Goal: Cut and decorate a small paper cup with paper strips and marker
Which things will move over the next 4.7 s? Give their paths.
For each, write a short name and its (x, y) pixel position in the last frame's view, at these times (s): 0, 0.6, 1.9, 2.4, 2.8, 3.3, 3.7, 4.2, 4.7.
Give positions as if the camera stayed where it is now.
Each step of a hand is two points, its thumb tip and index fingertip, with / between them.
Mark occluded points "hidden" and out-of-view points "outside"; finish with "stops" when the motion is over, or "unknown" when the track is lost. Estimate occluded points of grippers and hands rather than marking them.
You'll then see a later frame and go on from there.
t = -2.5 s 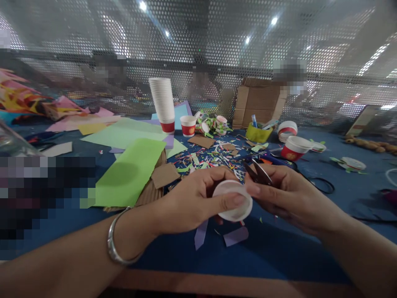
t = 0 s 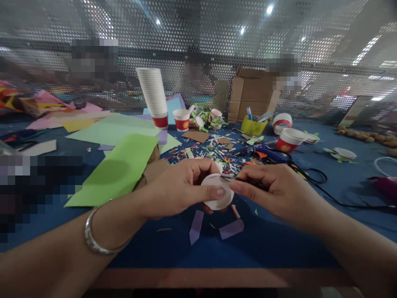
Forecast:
white paper cup base: (217, 192) (219, 192) (218, 200) (216, 197) (213, 188) (207, 174) (208, 174) (209, 177) (212, 183)
small dark thread snips: (241, 178) (247, 176) (246, 191) (244, 191) (244, 179) (233, 177) stops
left hand: (239, 195)/(222, 189) (235, 188)/(230, 190) (232, 184)/(225, 192) (228, 183)/(222, 192) (222, 171)/(219, 179) (215, 161)/(211, 168) (215, 160)/(213, 169) (216, 161)/(213, 172) (219, 166)/(215, 177)
right hand: (229, 185)/(242, 200) (226, 184)/(233, 189) (241, 197)/(239, 201) (239, 197)/(234, 197) (231, 184)/(232, 181) (226, 181)/(229, 188) (229, 173)/(239, 192) (229, 175)/(233, 190) (230, 177)/(237, 194)

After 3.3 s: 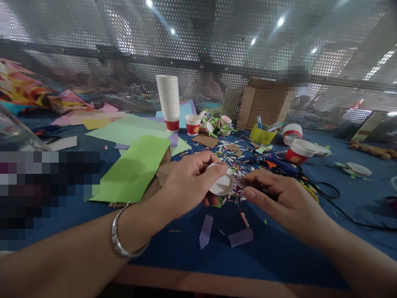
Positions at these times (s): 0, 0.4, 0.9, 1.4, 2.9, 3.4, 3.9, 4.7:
white paper cup base: (220, 179) (221, 179) (222, 182) (225, 188) (229, 192) (227, 193) (226, 193) (231, 205)
small dark thread snips: (246, 184) (244, 180) (243, 179) (245, 181) (249, 183) (249, 183) (248, 183) (255, 189)
left hand: (229, 166)/(224, 174) (229, 166)/(226, 175) (230, 167)/(226, 178) (232, 172)/(229, 182) (235, 175)/(232, 182) (236, 176)/(230, 183) (235, 179)/(230, 185) (242, 188)/(239, 188)
right hand: (240, 187)/(241, 195) (243, 179)/(250, 199) (243, 182)/(243, 197) (243, 184)/(248, 201) (245, 184)/(257, 202) (244, 186)/(257, 203) (245, 187)/(264, 205) (241, 190)/(240, 194)

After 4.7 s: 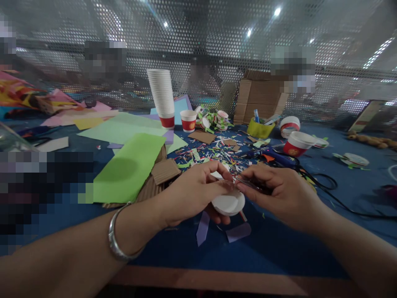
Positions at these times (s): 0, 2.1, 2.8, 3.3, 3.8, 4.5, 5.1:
white paper cup base: (228, 201) (189, 190) stops
small dark thread snips: (252, 185) (243, 189) (242, 192) (243, 194) (243, 193) (243, 192) (256, 198)
right hand: (238, 186)/(237, 190) (245, 197)/(247, 197) (245, 198)/(242, 192) (245, 199)/(246, 196) (246, 199)/(244, 192) (249, 197)/(249, 190) (244, 206)/(241, 204)

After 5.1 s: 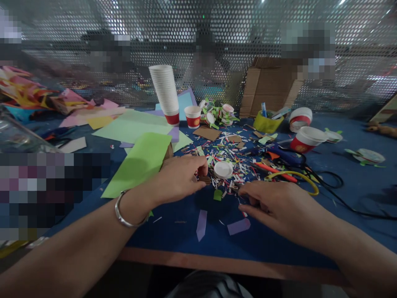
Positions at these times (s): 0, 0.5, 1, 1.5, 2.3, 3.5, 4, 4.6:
small brown cardboard disc: (204, 180) (215, 174) (212, 164) (210, 162) (211, 160) stops
blue hot glue gun: (287, 156) (287, 156) (287, 156) (282, 152) (330, 106) (273, 157) (272, 160) (274, 162)
left hand: (204, 182)/(203, 177) (222, 180)/(220, 173) (220, 165)/(214, 166) (218, 159)/(211, 164) (219, 163)/(217, 162) (216, 161)/(207, 160) (216, 161)/(209, 161) (217, 162)/(212, 161)
right hand: (244, 203)/(242, 201) (244, 221)/(246, 222) (281, 152)/(283, 155) (278, 155)/(278, 149) (330, 118)/(330, 125) (262, 169)/(268, 187) (263, 174)/(262, 177) (265, 174)/(265, 173)

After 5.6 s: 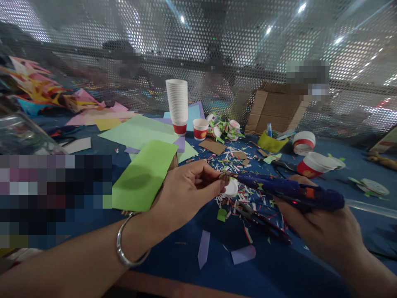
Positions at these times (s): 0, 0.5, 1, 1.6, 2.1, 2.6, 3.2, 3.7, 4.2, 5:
small brown cardboard disc: (224, 179) (224, 178) (216, 164) (221, 169) (226, 176) (231, 190) (232, 204) (235, 210) (236, 214) (236, 217)
blue hot glue gun: (294, 191) (296, 168) (289, 165) (293, 176) (302, 202) stops
purple paper strip with rounded end: (243, 255) (243, 255) (243, 255) (243, 255) (243, 255) (245, 257) (246, 225) (245, 221) (247, 224) (248, 226)
left hand: (230, 182)/(222, 181) (228, 181)/(224, 176) (219, 167)/(209, 162) (221, 170)/(214, 166) (226, 177)/(221, 173) (233, 189)/(229, 183) (236, 202)/(234, 197) (237, 213)/(237, 210) (248, 230)/(240, 214) (246, 234)/(239, 216)
right hand: (280, 197)/(279, 199) (272, 181)/(290, 210) (283, 168)/(294, 184) (291, 178)/(293, 174) (253, 206)/(257, 206) (249, 261)/(251, 252) (248, 226)/(248, 224) (246, 220)/(247, 219) (245, 224)/(249, 222) (246, 222)/(250, 225)

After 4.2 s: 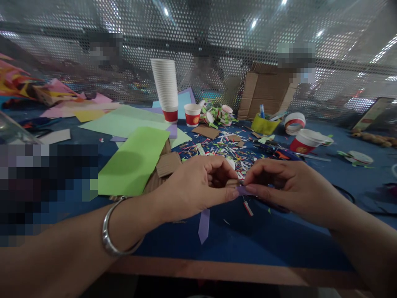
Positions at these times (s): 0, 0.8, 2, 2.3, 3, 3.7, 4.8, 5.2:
purple paper strip with rounded end: (245, 190) (246, 193) (253, 184) stops
left hand: (247, 197)/(238, 184) (245, 201)/(236, 186) (252, 199)/(237, 188) (255, 199)/(238, 188) (257, 201)/(238, 186) (255, 201)/(239, 186) (259, 204)/(240, 185) (263, 198)/(239, 187)
right hand: (243, 193)/(247, 192) (244, 190)/(248, 195) (240, 194)/(244, 199) (241, 194)/(244, 198) (240, 192)/(244, 196) (242, 193)/(248, 197) stops

